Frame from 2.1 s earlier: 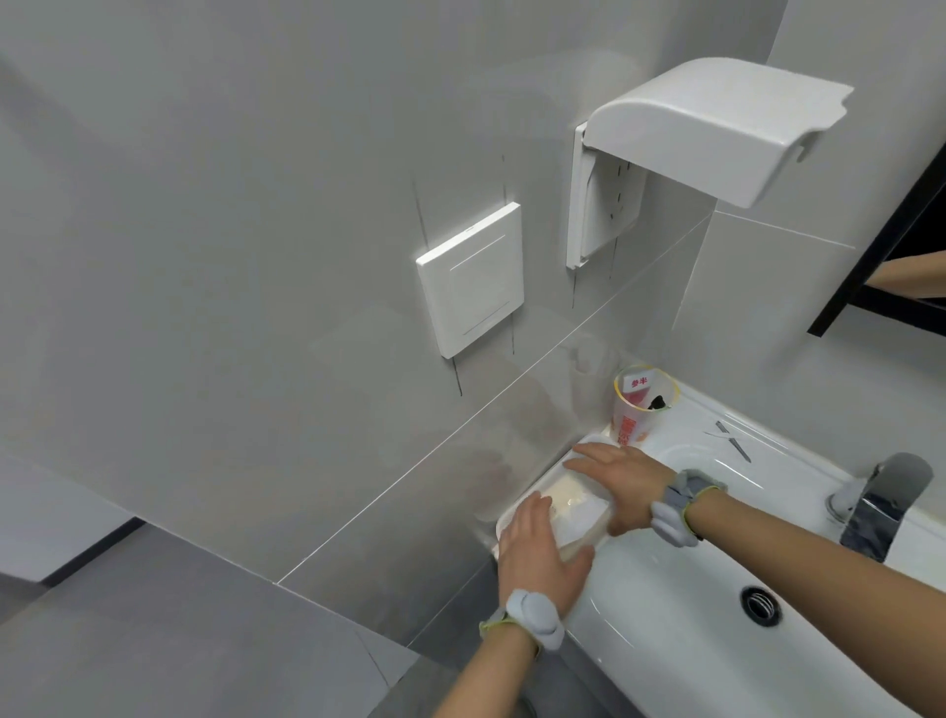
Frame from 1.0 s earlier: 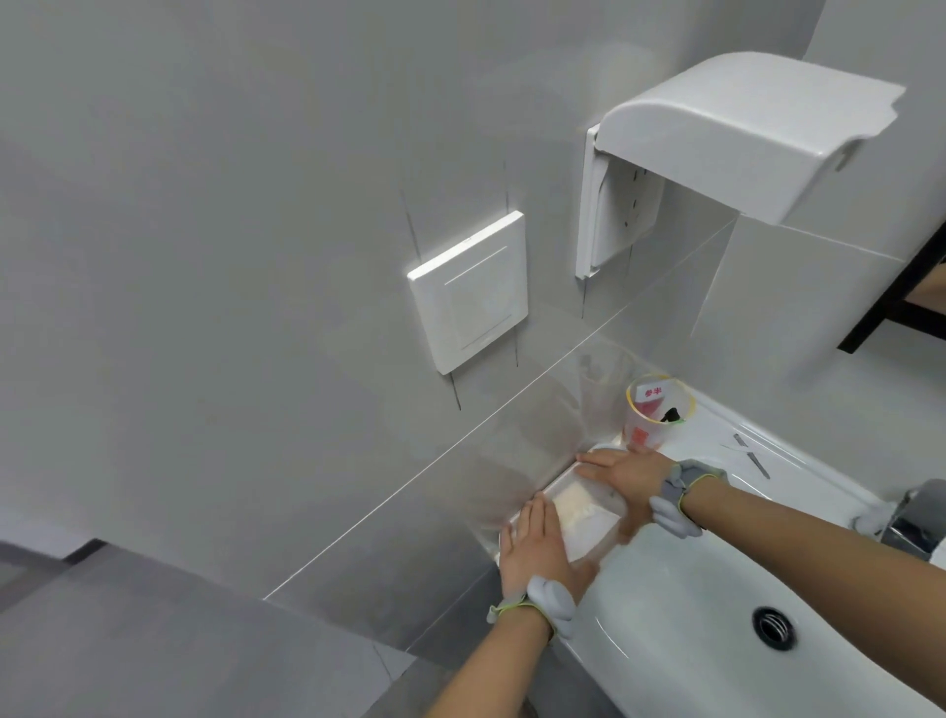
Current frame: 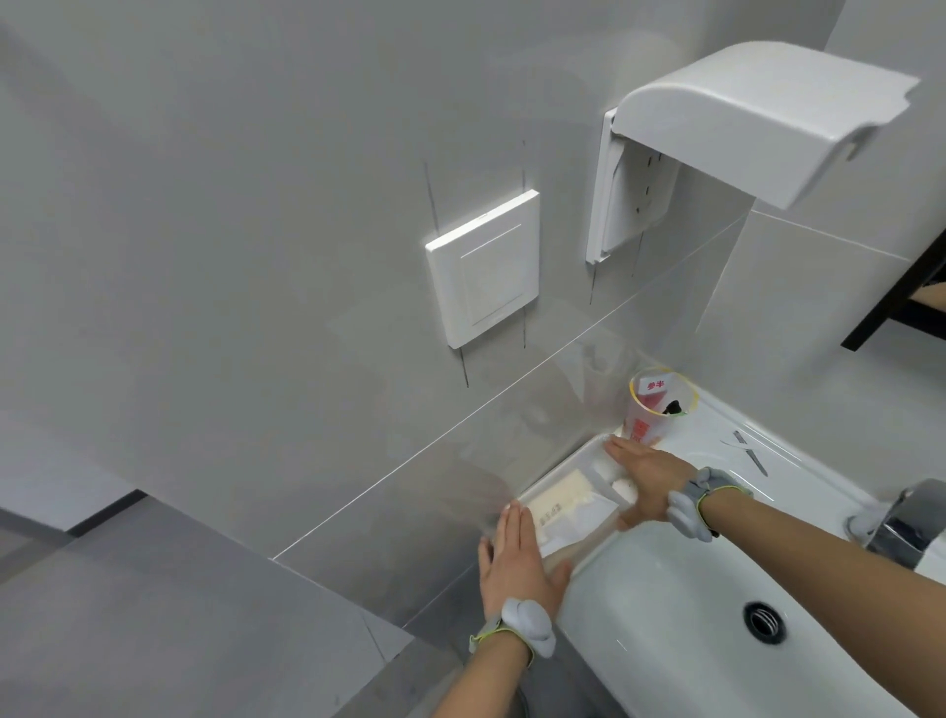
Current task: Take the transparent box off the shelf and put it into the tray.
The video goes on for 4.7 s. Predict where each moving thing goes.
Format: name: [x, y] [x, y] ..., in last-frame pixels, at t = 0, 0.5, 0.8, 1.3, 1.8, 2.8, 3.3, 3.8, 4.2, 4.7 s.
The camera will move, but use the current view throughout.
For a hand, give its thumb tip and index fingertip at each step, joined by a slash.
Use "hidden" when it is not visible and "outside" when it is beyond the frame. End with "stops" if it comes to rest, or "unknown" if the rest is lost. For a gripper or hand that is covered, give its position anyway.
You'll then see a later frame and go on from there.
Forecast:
left hand: [569, 555]/[526, 518] [549, 563]/[511, 515] [555, 598]/[524, 568] [561, 598]/[514, 531] [551, 541]/[549, 536] [558, 547]/[546, 505] [554, 557]/[535, 506] [550, 587]/[522, 549] [564, 555]/[532, 496] [604, 522]/[555, 464]
right hand: [614, 523]/[606, 434] [616, 521]/[624, 445] [619, 517]/[641, 459] [609, 523]/[631, 465] [616, 511]/[608, 508] [596, 536]/[577, 479] [596, 535]/[614, 474] [597, 524]/[643, 473] [612, 539]/[603, 457] [594, 531]/[557, 461]

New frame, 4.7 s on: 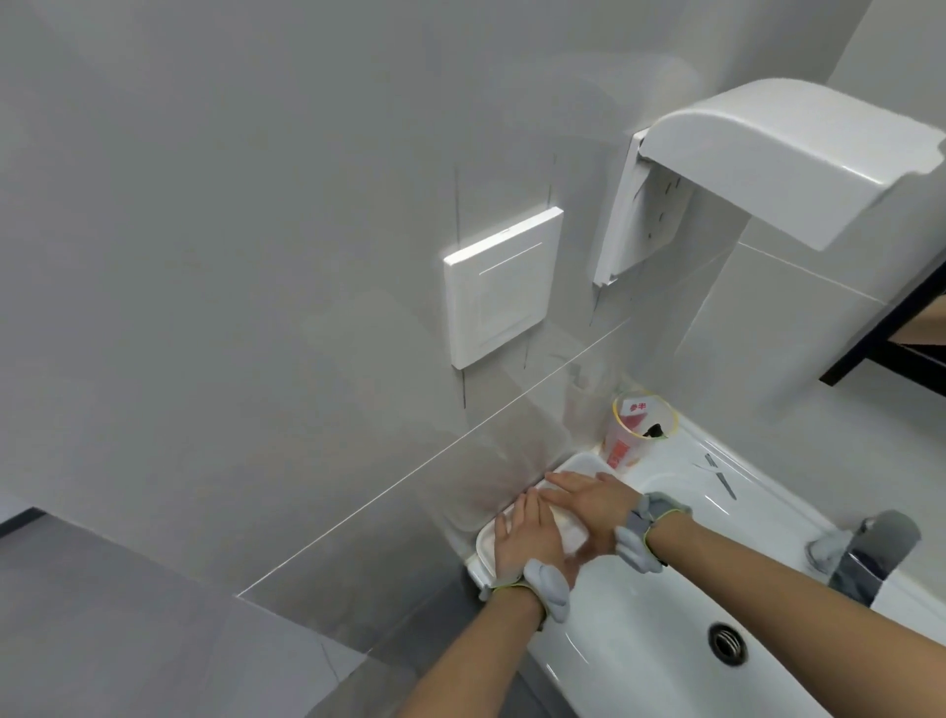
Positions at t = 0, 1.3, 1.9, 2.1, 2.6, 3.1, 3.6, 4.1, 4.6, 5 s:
transparent plastic box with lid: [550, 518] [554, 530] [559, 531] [554, 530] [554, 530] [556, 532] [553, 534] [557, 531] [674, 627] outside
left hand: [584, 546]/[535, 485] [549, 581]/[508, 517] [537, 588]/[493, 531] [543, 624]/[506, 588] [554, 634]/[491, 551] [497, 580]/[498, 593] [498, 579]/[497, 598] [495, 574]/[495, 597] [594, 594]/[576, 592] [741, 683]/[703, 660]
right hand: [573, 555]/[537, 481] [589, 546]/[558, 465] [595, 539]/[592, 459] [598, 537]/[608, 469] [603, 533]/[619, 484] [601, 534]/[614, 549] [588, 540]/[587, 558] [596, 542]/[592, 560] [698, 674]/[678, 690] outside

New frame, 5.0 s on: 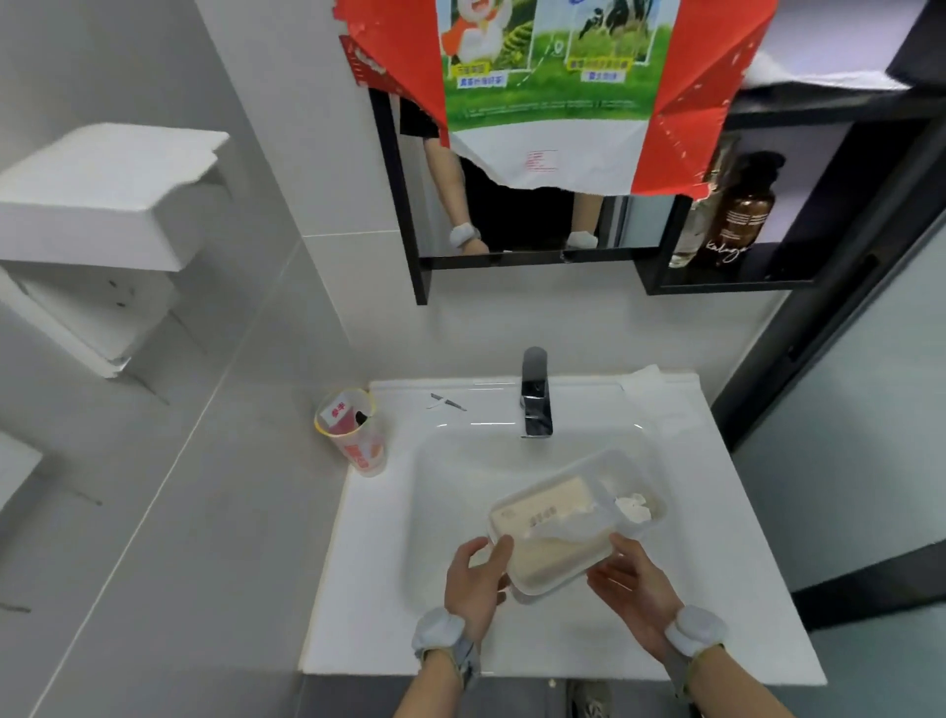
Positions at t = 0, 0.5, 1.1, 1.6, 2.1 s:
transparent plastic box with lid: [573, 521] [644, 443] [652, 395] [643, 390] [643, 390]
left hand: [513, 539]/[497, 543] [584, 488]/[575, 499] [533, 529]/[534, 538] [530, 524]/[534, 531] [530, 536]/[534, 542]
right hand: [603, 542]/[597, 559] [668, 465]/[669, 484] [668, 404]/[655, 432] [661, 398]/[653, 424] [660, 411]/[652, 432]

